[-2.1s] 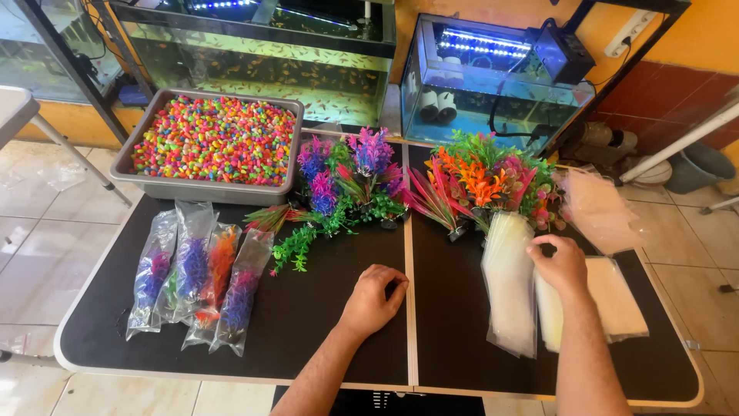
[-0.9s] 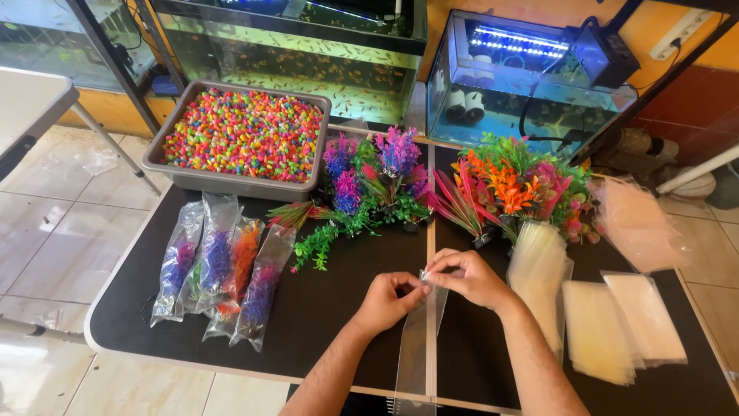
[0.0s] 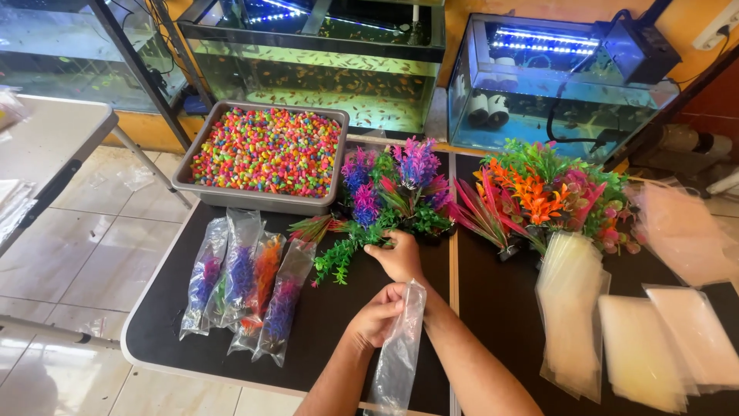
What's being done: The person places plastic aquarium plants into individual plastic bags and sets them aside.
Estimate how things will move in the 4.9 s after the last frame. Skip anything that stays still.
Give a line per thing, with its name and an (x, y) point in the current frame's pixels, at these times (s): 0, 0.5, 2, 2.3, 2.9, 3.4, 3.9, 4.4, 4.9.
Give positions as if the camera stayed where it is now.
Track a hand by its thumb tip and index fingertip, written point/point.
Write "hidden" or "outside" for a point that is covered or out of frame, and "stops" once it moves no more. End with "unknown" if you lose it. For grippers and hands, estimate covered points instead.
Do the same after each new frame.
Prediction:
clear plastic bag: (400, 347) (434, 339) (432, 303) (428, 300) (431, 300) (430, 310) (425, 317) (425, 314) (424, 310)
green plastic plant: (369, 233) (478, 241) (500, 231) (496, 230) (493, 229) (491, 239) (485, 248) (486, 257) (481, 248)
left hand: (405, 305)/(415, 304) (430, 283)/(431, 286) (457, 253)/(456, 257) (454, 249)/(458, 252) (451, 244)/(456, 252) (461, 261)/(461, 266) (462, 264)/(461, 261) (467, 269)/(467, 266) (466, 274)/(466, 240)
right hand: (365, 247)/(373, 235) (457, 261)/(464, 252) (476, 244)/(482, 239) (474, 244)/(477, 241) (473, 244)/(475, 245) (479, 249)/(465, 232) (479, 255)/(478, 249) (480, 259)/(473, 246) (471, 255)/(467, 245)

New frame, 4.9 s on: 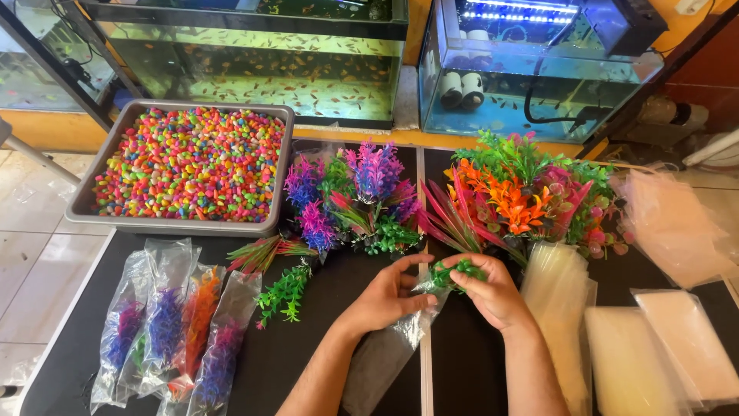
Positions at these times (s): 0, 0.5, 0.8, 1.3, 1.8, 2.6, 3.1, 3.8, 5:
clear plastic bag: (390, 349) (389, 351) (392, 355) (400, 357) (419, 349) (440, 355) (426, 356) (402, 350) (394, 345)
green plastic plant: (453, 275) (441, 279) (428, 288) (430, 280) (444, 276) (438, 272) (432, 289) (434, 290) (428, 293)
left hand: (438, 304)/(437, 259) (434, 301)/(428, 248) (434, 304)/(430, 250) (431, 301)/(424, 251) (428, 310)/(428, 243) (432, 292)/(426, 237) (433, 292)/(424, 240) (429, 286)/(423, 239) (433, 283)/(420, 238)
right hand: (444, 275)/(439, 262) (446, 270)/(441, 253) (435, 277)/(430, 270) (435, 277)/(433, 263) (438, 274)/(445, 248) (452, 266)/(453, 244) (446, 280)/(439, 277) (446, 272)/(443, 269) (439, 287)/(435, 253)

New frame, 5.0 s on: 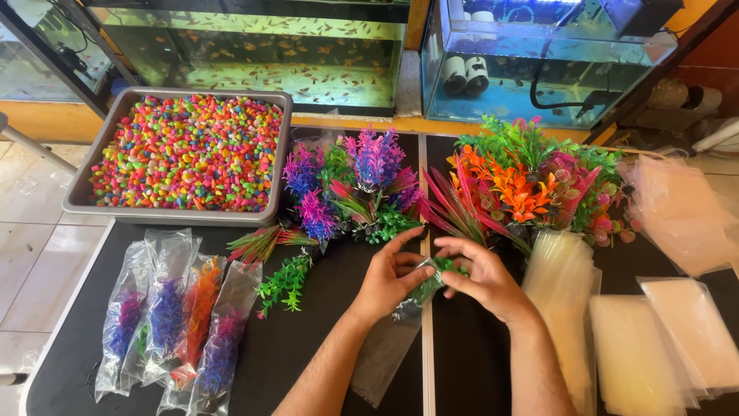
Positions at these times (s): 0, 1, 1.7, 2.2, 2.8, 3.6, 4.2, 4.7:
clear plastic bag: (395, 335) (393, 336) (390, 334) (391, 332) (406, 311) (409, 310) (416, 303) (410, 308)
green plastic plant: (430, 283) (417, 295) (404, 297) (406, 296) (419, 277) (422, 274) (437, 269) (430, 278)
left hand: (434, 273)/(421, 228) (437, 278)/(425, 233) (422, 255)/(417, 230) (418, 258)/(412, 222) (426, 262)/(415, 223) (434, 279)/(427, 230) (439, 278)/(437, 239) (440, 282)/(439, 242)
right hand: (441, 277)/(437, 243) (437, 277)/(429, 260) (422, 282)/(420, 245) (436, 279)/(432, 262) (446, 259)/(445, 253) (443, 261)/(445, 229) (464, 257)/(474, 219) (443, 263)/(447, 244)

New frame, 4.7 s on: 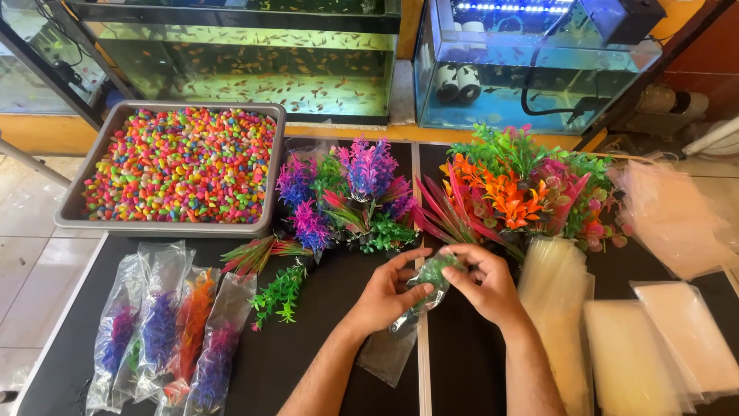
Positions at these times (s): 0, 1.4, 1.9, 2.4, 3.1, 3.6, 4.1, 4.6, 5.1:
clear plastic bag: (406, 317) (409, 322) (418, 326) (425, 327) (424, 308) (419, 308) (431, 293) (480, 271) (483, 257)
green plastic plant: (426, 285) (418, 313) (424, 325) (427, 330) (420, 324) (414, 320) (421, 316) (461, 289) (463, 275)
left hand: (435, 290)/(434, 249) (435, 290)/(437, 256) (447, 300)/(447, 298) (450, 309)/(454, 311) (447, 293)/(447, 295) (436, 275)/(433, 292) (448, 296)/(442, 298) (457, 325)/(458, 313) (450, 304)/(452, 300)
right hand: (439, 271)/(442, 251) (451, 260)/(454, 261) (456, 261)/(458, 258) (453, 261)/(458, 258) (460, 261)/(457, 226) (432, 263)/(433, 264) (452, 251)/(455, 251) (515, 227)/(516, 230) (499, 237)/(502, 239)

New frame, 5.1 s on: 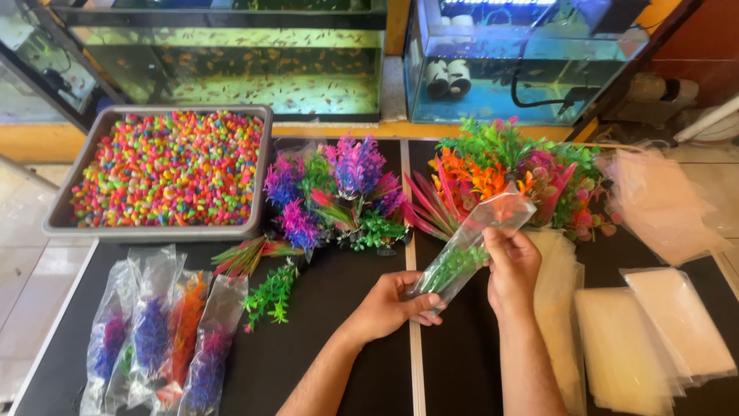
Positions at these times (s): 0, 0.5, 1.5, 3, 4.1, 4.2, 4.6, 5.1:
clear plastic bag: (469, 252) (455, 273) (106, 327) stops
green plastic plant: (451, 270) (436, 291) (107, 347) stops
green plastic plant with pink tip: (271, 294) (271, 294) (271, 294) (378, 352) (413, 302) (424, 311) (420, 324) (413, 336)
left hand: (439, 300)/(442, 295) (420, 324)/(410, 332) (77, 394)/(50, 363) (349, 365)/(386, 332) (423, 334)/(395, 290) (429, 339)/(396, 290) (441, 347)/(417, 303) (392, 329)/(397, 306)
right hand: (487, 231)/(490, 234) (512, 225)/(510, 234) (431, 341)/(429, 337) (394, 357)/(384, 325) (574, 304)/(602, 303) (562, 298)/(591, 299) (569, 293)/(587, 293) (592, 307)/(595, 309)

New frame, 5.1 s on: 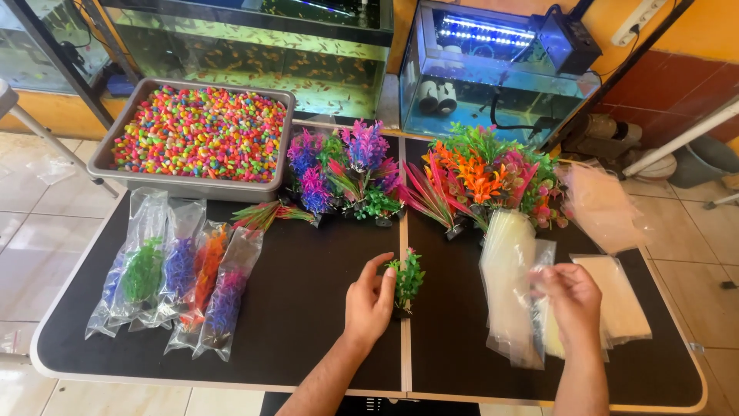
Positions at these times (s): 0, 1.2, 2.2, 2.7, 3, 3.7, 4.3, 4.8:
green plastic plant with pink tip: (405, 281) (435, 222) (455, 213) (451, 213) (454, 210) stops
clear plastic bag: (531, 303) (386, 288) (396, 278) (399, 281) (402, 280) (398, 282) (384, 276) (385, 276)
left hand: (391, 270)/(393, 257) (389, 236)/(389, 239) (403, 231)/(405, 238) (407, 234)/(405, 242) (409, 237)/(407, 242) (409, 238)/(409, 244) (405, 233)/(406, 238) (407, 235)/(406, 237)
right hand: (545, 271)/(547, 273) (429, 233)/(432, 234) (428, 223)/(442, 213) (424, 227)/(433, 214) (427, 218)/(444, 204) (429, 218)/(445, 208) (430, 226)/(441, 215) (435, 229)/(449, 218)

